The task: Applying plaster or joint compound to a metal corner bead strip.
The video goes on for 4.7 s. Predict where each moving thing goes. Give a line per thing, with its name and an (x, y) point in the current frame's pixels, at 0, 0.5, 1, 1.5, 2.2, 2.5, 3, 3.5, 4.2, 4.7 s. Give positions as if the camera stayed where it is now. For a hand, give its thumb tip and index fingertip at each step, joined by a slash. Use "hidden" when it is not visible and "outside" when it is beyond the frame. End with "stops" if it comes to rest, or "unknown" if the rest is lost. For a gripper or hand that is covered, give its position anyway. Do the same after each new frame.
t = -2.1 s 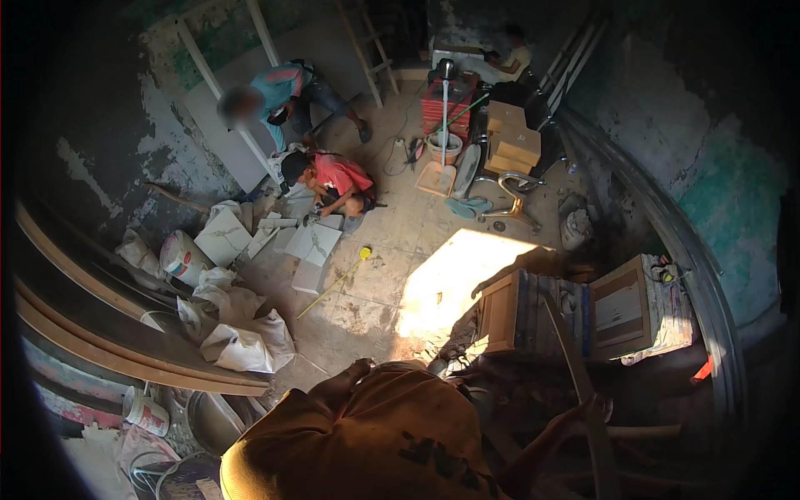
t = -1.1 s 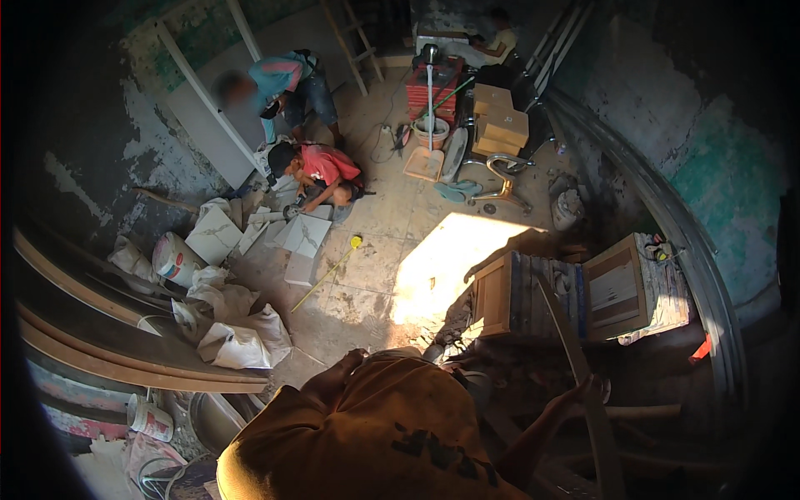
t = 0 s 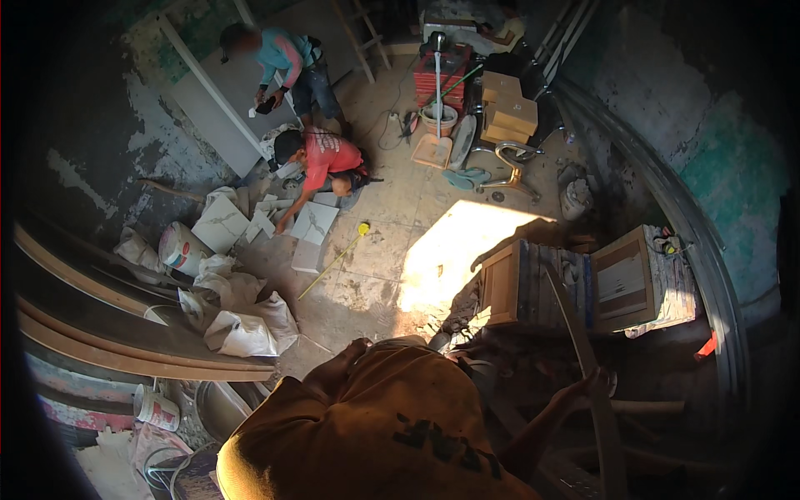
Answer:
long narrow drywall strip: (586, 357) (586, 356) (584, 353) (584, 350) (584, 352) (585, 357) (586, 361) (587, 358) (581, 332) (576, 326)
right hand: (599, 367)/(604, 369) (599, 369)/(601, 369) (599, 366)/(602, 367) (600, 366)/(603, 367) (601, 368)/(603, 370) (599, 368)/(602, 370) (597, 368)/(606, 371) (597, 369)/(609, 372) (656, 342)/(660, 341) (629, 321)/(635, 322)

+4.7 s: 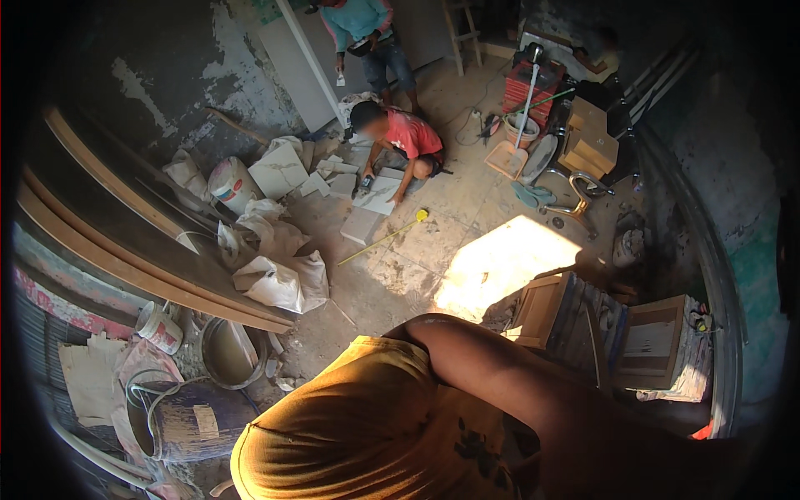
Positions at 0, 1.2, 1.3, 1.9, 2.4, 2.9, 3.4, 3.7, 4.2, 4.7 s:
long narrow drywall strip: (601, 372) (606, 398) (606, 398) (571, 351) (503, 353) (508, 366) (516, 370) stops
right hand: (650, 383)/(654, 385) (614, 414)/(618, 415) (617, 412)/(623, 413) (629, 418)/(632, 398) (581, 390)/(584, 364) (569, 383)/(572, 358) (566, 386)/(571, 362) (567, 394)/(576, 361) (568, 388)/(577, 360) (561, 384)/(573, 358)

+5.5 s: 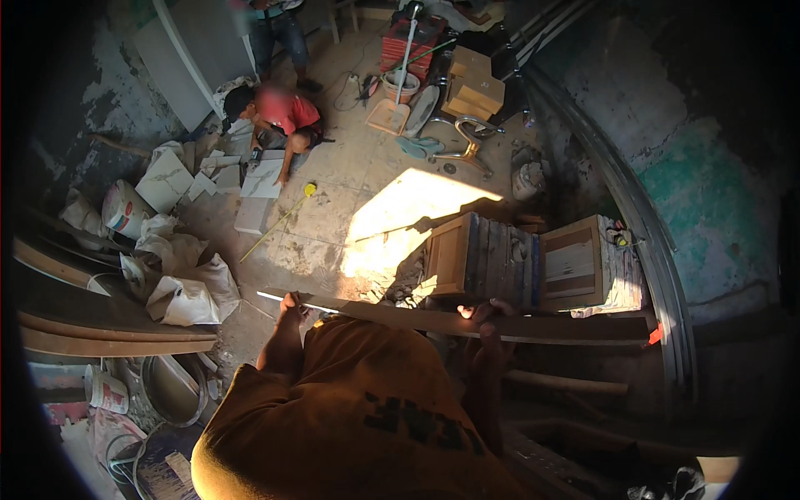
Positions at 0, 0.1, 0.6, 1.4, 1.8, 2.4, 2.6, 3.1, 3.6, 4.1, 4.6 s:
long narrow drywall strip: (448, 324) (446, 321) (456, 321) (548, 246) (536, 243) (566, 282) (577, 293) (592, 305) (634, 292) (630, 304) (626, 315)
left hand: (295, 291)/(300, 292) (293, 284)/(298, 284) (321, 227)/(327, 231) (462, 167)/(466, 170) (475, 186)/(479, 190) (523, 239)/(521, 241) (531, 252)/(528, 254) (540, 255)/(539, 255) (542, 262)/(538, 257) (494, 257)/(493, 249) (423, 251)/(425, 246)
right hand: (486, 329)/(495, 302) (490, 328)/(498, 301) (516, 336)/(523, 319) (620, 316)/(617, 300) (602, 269)/(606, 272) (600, 268)/(608, 283) (615, 277)/(621, 288) (627, 281)/(634, 288) (630, 286)/(637, 294) (622, 294)/(633, 299) (616, 297)/(630, 298)

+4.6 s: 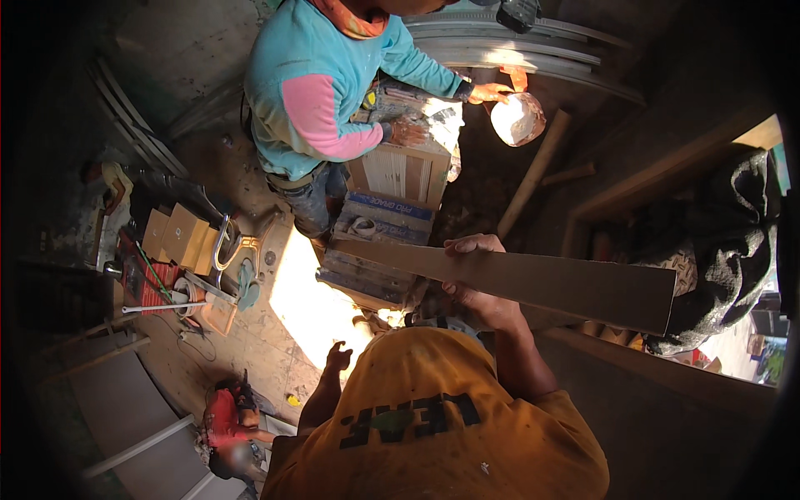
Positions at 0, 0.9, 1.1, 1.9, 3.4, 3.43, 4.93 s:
long narrow drywall strip: (488, 272) (501, 281) (503, 285) (494, 282) (480, 266) (479, 266) (487, 256)
left hand: (356, 350)/(351, 342) (358, 342)/(351, 334) (358, 342)/(352, 335) (366, 344)/(359, 335) stops
right hand: (451, 287)/(463, 249) (468, 292)/(479, 257) (461, 299)/(477, 265) (464, 300)/(478, 263) (469, 284)/(480, 248) (469, 283)/(481, 247) (471, 271)/(484, 236)

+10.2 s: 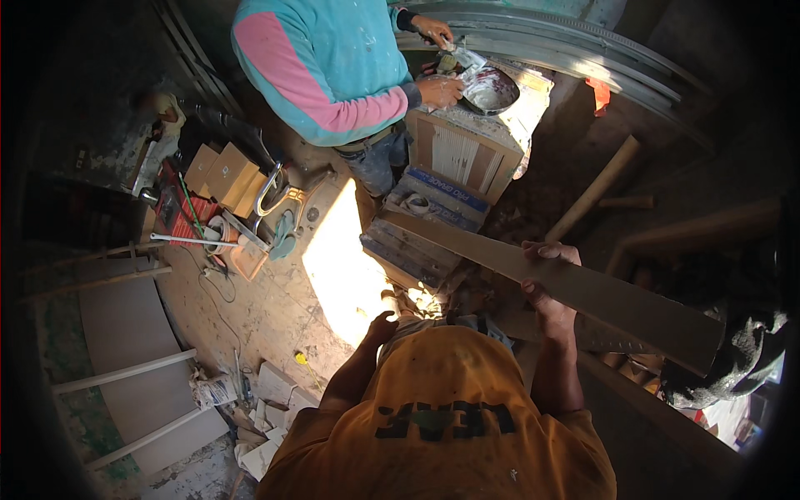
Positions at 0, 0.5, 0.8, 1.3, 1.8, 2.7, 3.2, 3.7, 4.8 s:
long narrow drywall strip: (542, 274) (546, 281) (547, 269) (546, 263) (537, 266) (535, 282) (517, 296) (494, 319) (447, 318)
left hand: (399, 323)/(393, 312) (397, 330)/(391, 320) (396, 324)/(391, 314) (385, 318)/(381, 309) (394, 325)/(390, 317) (397, 325)/(392, 315) (395, 320)/(390, 309) (400, 310)/(401, 302) (409, 264)/(407, 263)
right hand: (523, 287)/(544, 253) (524, 294)/(544, 263) (520, 279)/(540, 248) (518, 271)/(538, 236) (521, 283)/(541, 242) (520, 304)/(540, 261) (499, 332)/(513, 286) (489, 375)/(498, 320) (479, 384)/(487, 330)

